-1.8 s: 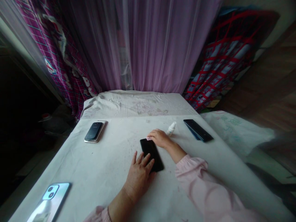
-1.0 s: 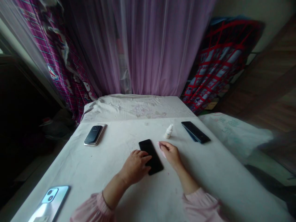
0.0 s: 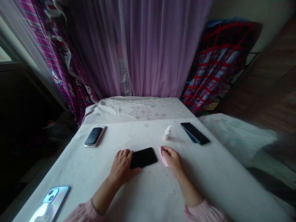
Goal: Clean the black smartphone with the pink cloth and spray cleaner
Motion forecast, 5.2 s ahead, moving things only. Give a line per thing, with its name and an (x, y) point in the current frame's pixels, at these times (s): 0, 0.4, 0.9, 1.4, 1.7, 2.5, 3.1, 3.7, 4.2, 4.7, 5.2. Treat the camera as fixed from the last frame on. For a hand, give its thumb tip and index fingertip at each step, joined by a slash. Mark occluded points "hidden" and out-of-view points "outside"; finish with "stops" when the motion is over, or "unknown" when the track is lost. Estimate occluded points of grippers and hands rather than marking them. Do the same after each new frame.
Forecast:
pink cloth: (156, 151) (154, 151) (157, 157) (152, 147) (157, 158) (155, 152) (128, 150) (136, 150) (152, 153) (166, 156) (156, 161)
left hand: (139, 167)/(135, 153) (141, 166)/(138, 151) (142, 165)/(138, 151) (142, 165)/(138, 151) (142, 165)/(138, 151) (132, 165)/(136, 155) (132, 165)/(136, 161) (135, 166)/(139, 162) (135, 166)/(138, 161) (140, 165)/(142, 150) (141, 172)/(141, 155)

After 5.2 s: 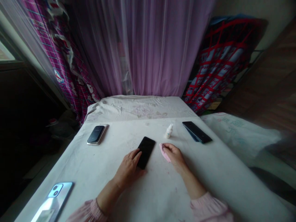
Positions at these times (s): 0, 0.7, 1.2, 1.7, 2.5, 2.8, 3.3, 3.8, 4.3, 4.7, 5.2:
black smartphone: (145, 152) (145, 151) (145, 152) (145, 152) (138, 148) (139, 146) (138, 148) (142, 154) (146, 152) (152, 156) (154, 157)
pink cloth: (158, 159) (144, 165) (150, 149) (156, 148) (146, 135) (132, 148) (137, 143) (153, 138) (157, 138) (165, 147) (162, 147)
left hand: (143, 169)/(142, 152) (139, 165)/(142, 157) (139, 165)/(142, 157) (145, 167)/(143, 154) (131, 156)/(134, 151) (130, 156)/(133, 151) (130, 156)/(133, 152) (131, 153)/(133, 155) (131, 158)/(135, 153) (141, 166)/(145, 163) (154, 171)/(147, 148)

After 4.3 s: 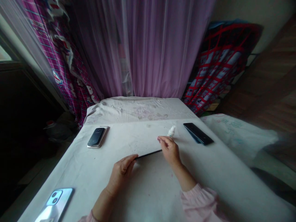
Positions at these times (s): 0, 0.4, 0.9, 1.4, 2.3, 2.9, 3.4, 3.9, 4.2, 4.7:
black smartphone: (149, 154) (155, 159) (157, 159) (157, 160) (156, 157) stops
pink cloth: (160, 140) (168, 149) (164, 149) (168, 160) (166, 160) (165, 153) (168, 163) (165, 152) (165, 153) (166, 158)
left hand: (134, 161)/(138, 156) (144, 170)/(148, 166) (158, 174)/(149, 151) (157, 169)/(153, 151) (152, 165)/(150, 149) stops
right hand: (162, 140)/(157, 139) (169, 148)/(164, 147) (165, 148)/(162, 148) (168, 159)/(166, 160) (167, 160)/(165, 163) (165, 151)/(163, 153) (167, 162)/(166, 164) (164, 151)/(163, 153) (165, 152)/(163, 154) (165, 158)/(164, 160)

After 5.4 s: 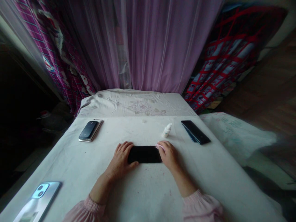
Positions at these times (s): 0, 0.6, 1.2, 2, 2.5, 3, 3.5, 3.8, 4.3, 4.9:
black smartphone: (145, 154) (147, 160) (148, 160) (148, 161) (148, 160) (149, 160) (145, 155) stops
pink cloth: (159, 146) (157, 145) (157, 145) (152, 148) (154, 146) (157, 144) (163, 145) (157, 145) (148, 156) (149, 155)
left hand: (137, 162)/(135, 146) (147, 180)/(140, 157) (149, 181)/(141, 157) (149, 180)/(142, 157) (150, 182)/(142, 157) (150, 182)/(143, 157) (145, 172)/(137, 155) (143, 169)/(135, 152) (141, 168)/(135, 151) (140, 167)/(136, 151)
right hand: (159, 145)/(156, 146) (158, 145)/(156, 145) (159, 143)/(156, 145) (154, 147)/(151, 149) (155, 146)/(153, 147) (158, 144)/(156, 144) (162, 145)/(160, 144) (158, 144)/(156, 144) (150, 154)/(148, 155) (151, 154)/(148, 155)

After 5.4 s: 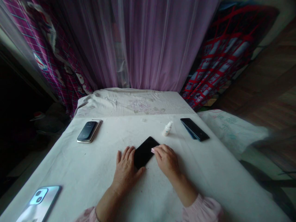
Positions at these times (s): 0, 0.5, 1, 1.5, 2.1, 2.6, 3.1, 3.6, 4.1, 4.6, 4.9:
black smartphone: (146, 153) (145, 152) (145, 152) (145, 153) (143, 153) (144, 151) (143, 152) (145, 153) (145, 153) (146, 151) (138, 159)
pink cloth: (154, 150) (155, 144) (154, 145) (148, 148) (145, 148) (141, 151) (146, 144) (150, 139) (149, 140) (157, 145) (147, 167)
left hand: (141, 166)/(137, 150) (140, 165)/(137, 149) (141, 165)/(137, 149) (141, 165)/(136, 149) (142, 165)/(136, 149) (141, 166)/(137, 149) (141, 166)/(137, 149) (142, 166)/(137, 149) (142, 167)/(137, 149) (133, 158)/(131, 146) (128, 151)/(131, 148)
right hand: (155, 149)/(152, 151) (157, 144)/(155, 146) (155, 144)/(154, 147) (150, 147)/(148, 149) (146, 147)/(145, 148) (143, 149)/(141, 150) (147, 144)/(145, 145) (150, 139)/(150, 141) (149, 139)/(148, 141) (157, 144)/(155, 147) (149, 164)/(147, 169)

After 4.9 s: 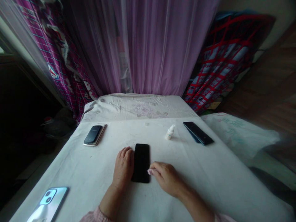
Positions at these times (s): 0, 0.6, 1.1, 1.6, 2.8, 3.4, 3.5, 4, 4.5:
black smartphone: (142, 163) (146, 156) (143, 152) (143, 151) (143, 151) (143, 152) (143, 152) (142, 152) (146, 157)
pink cloth: (151, 171) (155, 147) (155, 151) (157, 150) (154, 149) (151, 149) (154, 147) (152, 148) (160, 151)
left hand: (132, 155)/(135, 151) (143, 168)/(142, 148) (138, 160)/(135, 147) (138, 160)/(135, 146) (138, 160)/(136, 146) (138, 160)/(136, 146) (138, 160)/(136, 146) (138, 160)/(136, 146) (140, 167)/(138, 148)
right hand: (152, 168)/(151, 173) (157, 146)/(154, 148) (156, 151)/(153, 151) (157, 150)/(155, 151) (155, 149)/(153, 150) (152, 149)/(149, 150) (155, 147)/(153, 147) (154, 149)/(151, 149) (161, 149)/(159, 150)

